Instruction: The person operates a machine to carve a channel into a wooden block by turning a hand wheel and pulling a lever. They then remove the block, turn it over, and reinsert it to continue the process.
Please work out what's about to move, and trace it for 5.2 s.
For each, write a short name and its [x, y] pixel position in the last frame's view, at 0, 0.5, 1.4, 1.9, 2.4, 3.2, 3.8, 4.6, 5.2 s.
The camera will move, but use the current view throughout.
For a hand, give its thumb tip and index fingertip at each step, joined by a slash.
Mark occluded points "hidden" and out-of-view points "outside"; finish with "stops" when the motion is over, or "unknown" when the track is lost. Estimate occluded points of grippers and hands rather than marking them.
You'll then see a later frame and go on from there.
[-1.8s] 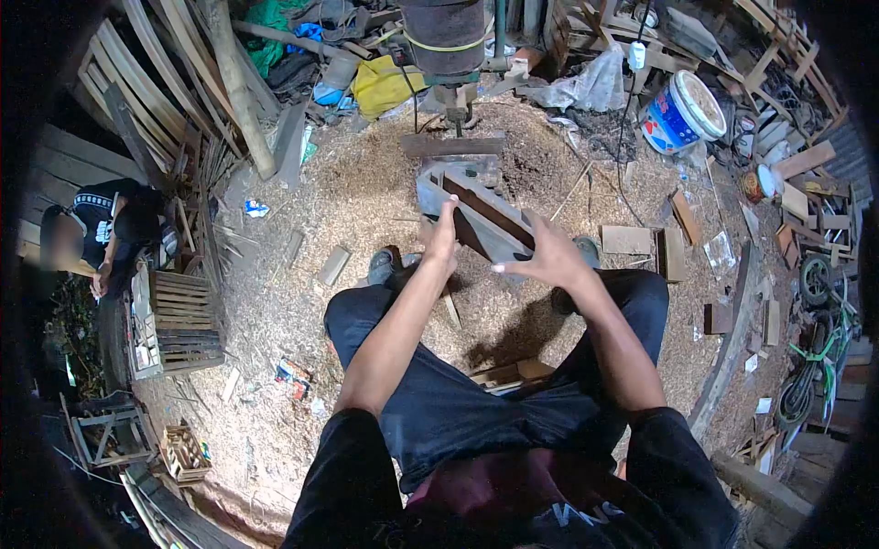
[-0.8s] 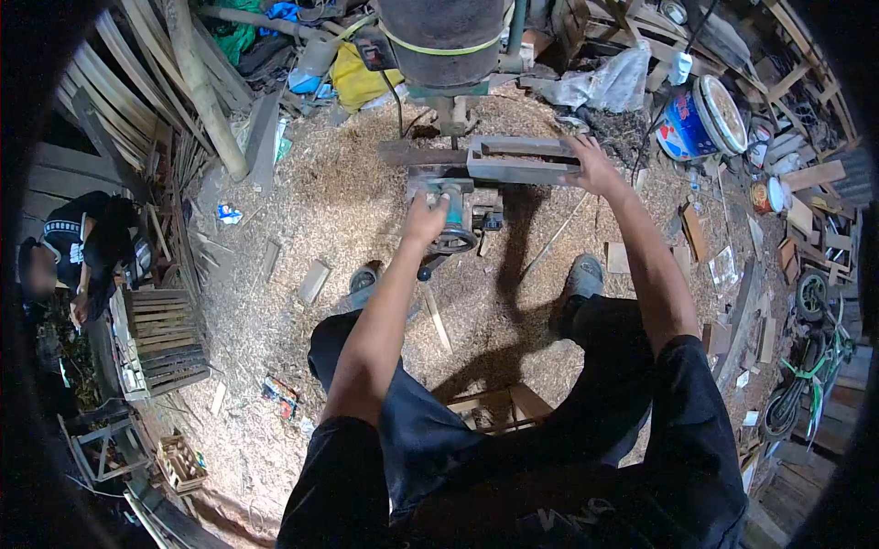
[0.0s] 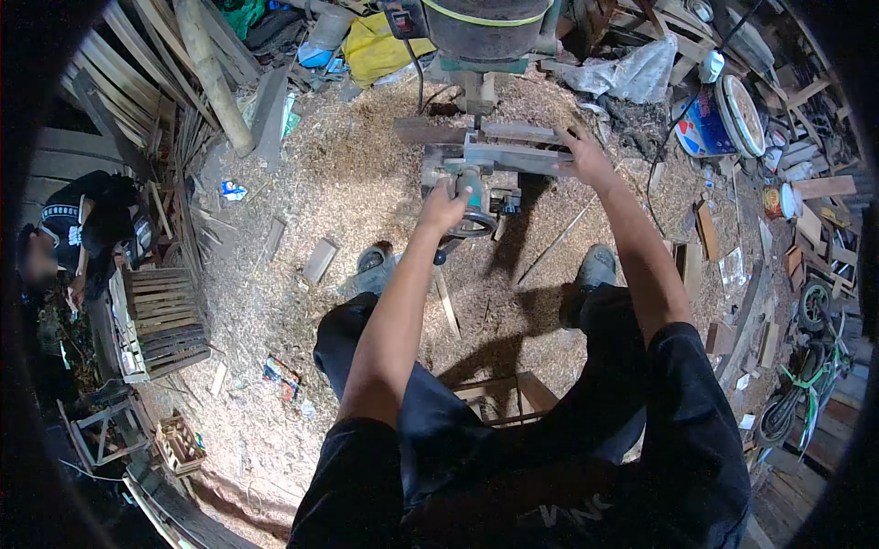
left hand: [469, 190]/[446, 180] [447, 248]/[431, 247] [471, 204]/[456, 190] [477, 209]/[455, 193] [450, 205]/[439, 193] [478, 209]/[461, 185] [455, 209]/[449, 193] [454, 196]/[442, 182] [442, 192]/[435, 189]
right hand: [560, 167]/[558, 127] [551, 159]/[571, 120] [581, 149]/[595, 159] [573, 150]/[583, 162] [575, 146]/[587, 158] [577, 147]/[584, 152] [579, 142]/[600, 140] [528, 180]/[534, 167] [476, 186]/[484, 191]

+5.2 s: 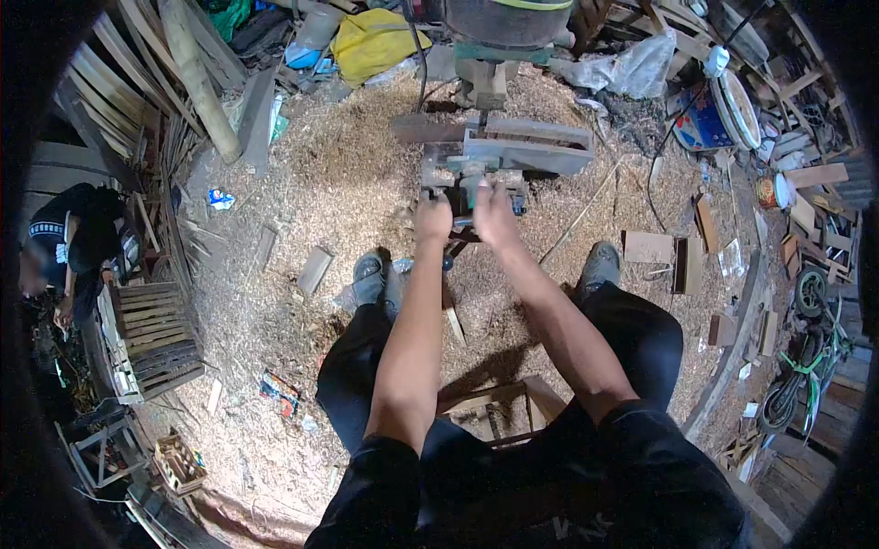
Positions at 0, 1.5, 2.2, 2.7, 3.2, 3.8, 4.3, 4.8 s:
left hand: [445, 193]/[437, 190] [453, 183]/[447, 182] [453, 188]/[450, 185] [441, 194]/[447, 197] [448, 231]/[437, 215] [434, 79]/[410, 5] [444, 103]/[416, 49] [454, 248]/[448, 250]
right hand: [484, 186]/[491, 191] [489, 184]/[495, 193] [488, 199]/[494, 191] [497, 197]/[497, 192] [506, 215]/[518, 203] [564, 54]/[582, 41] [526, 119]/[536, 108] [489, 251]/[493, 213]

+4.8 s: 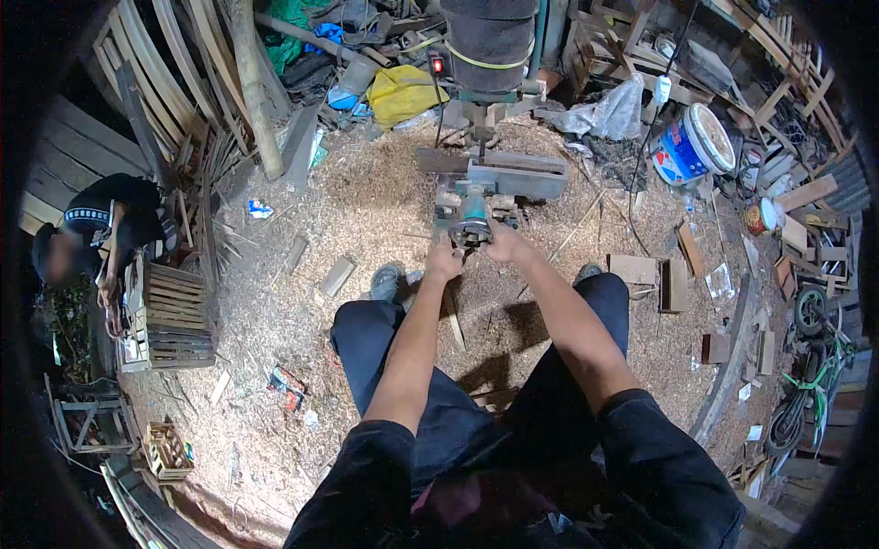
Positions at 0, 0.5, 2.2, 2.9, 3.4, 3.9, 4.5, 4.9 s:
long teal lever with black grip: [538, 41] [538, 41] hidden [556, 28] [561, 38] [565, 78] [557, 129] [544, 130]

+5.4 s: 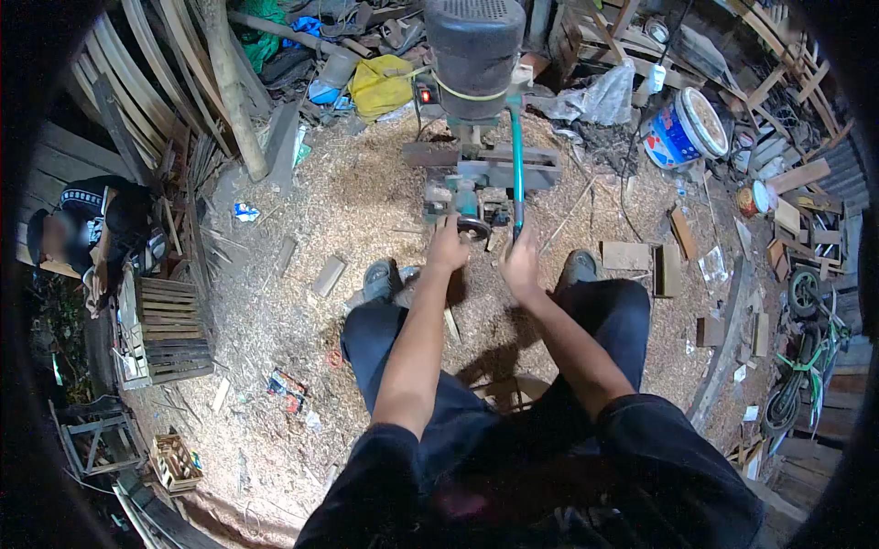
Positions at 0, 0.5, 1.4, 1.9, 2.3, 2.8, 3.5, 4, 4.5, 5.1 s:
long teal lever with black grip: [518, 176] [518, 174] [539, 29] [539, 29] [539, 29] [543, 18] [548, 36] [550, 102] [537, 97] [533, 136]
left hand: [463, 236]/[455, 213] [465, 243]/[452, 209] [459, 257]/[450, 258] [471, 258]/[460, 253] [461, 207]/[456, 198] [487, 41]/[474, 19] [474, 231]/[456, 210] [490, 241]/[461, 210] [474, 236]/[464, 212] [465, 223]/[463, 214]
right hand: [509, 233]/[528, 213] [512, 234]/[527, 211] [525, 204]/[529, 196] [516, 220]/[519, 214] [550, 105]/[553, 104] outside outside [598, 98]/[571, 117] [533, 93]/[548, 117] [539, 187]/[556, 184]

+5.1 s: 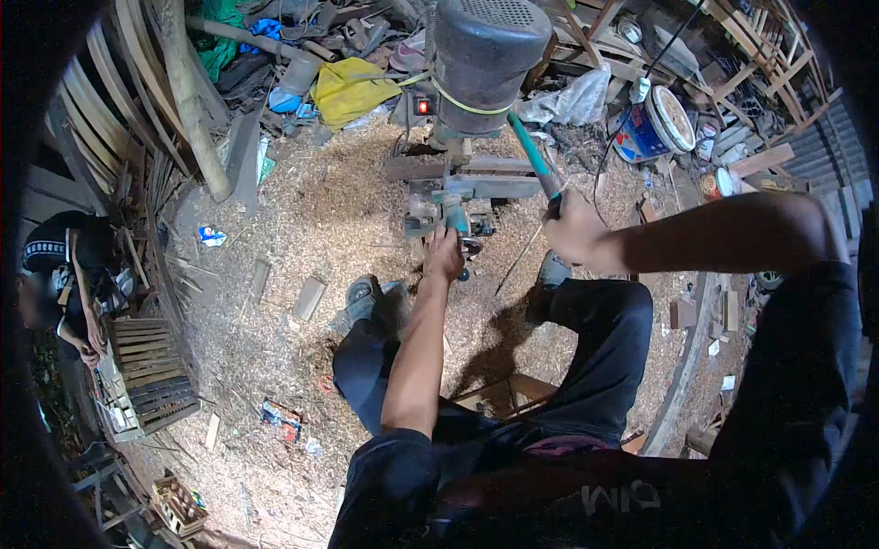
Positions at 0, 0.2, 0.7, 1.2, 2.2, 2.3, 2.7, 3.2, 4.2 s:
long teal lever with black grip: [534, 159] [526, 179] [505, 187] [501, 183] [533, 50] [533, 50] [533, 50] [533, 50] hidden
short handle with black ball knob: [463, 274] [463, 274] [463, 274] [463, 274] [455, 273] [454, 273] [451, 273] [483, 273] [482, 273]
left hand: [457, 242]/[453, 233] [459, 244]/[457, 236] [458, 244]/[459, 234] [461, 248]/[458, 232] [482, 276]/[442, 235] [468, 272]/[440, 235] [462, 272]/[443, 263] [485, 277]/[477, 277] unknown
right hand: [550, 217]/[562, 212] [528, 241]/[545, 234] [501, 253]/[514, 241] [498, 248]/[507, 241] [515, 223]/[516, 217] [493, 260]/[500, 253] [493, 252]/[499, 245] [508, 255]/[512, 248] unknown

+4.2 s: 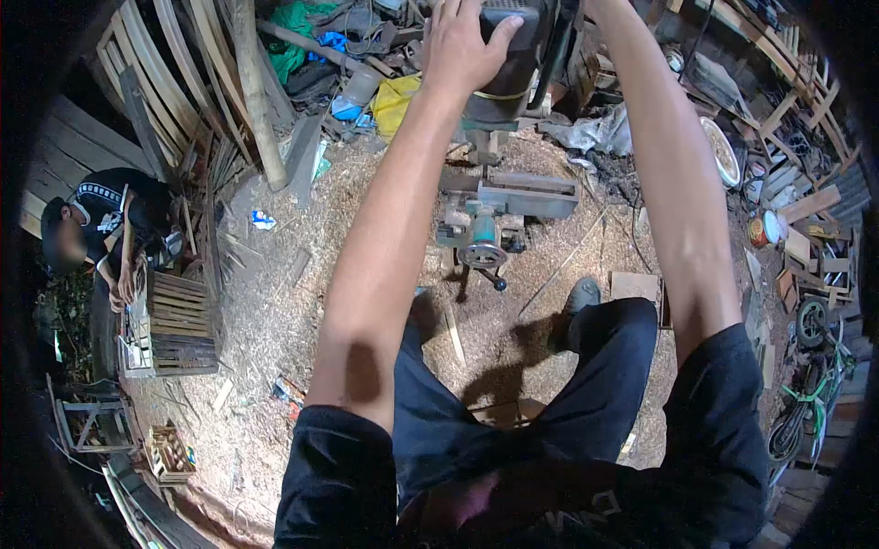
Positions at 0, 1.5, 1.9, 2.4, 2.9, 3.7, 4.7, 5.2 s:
long teal lever with black grip: hidden [568, 77] [547, 93] [547, 136] [539, 182] [530, 205] [567, 105] [545, 89]

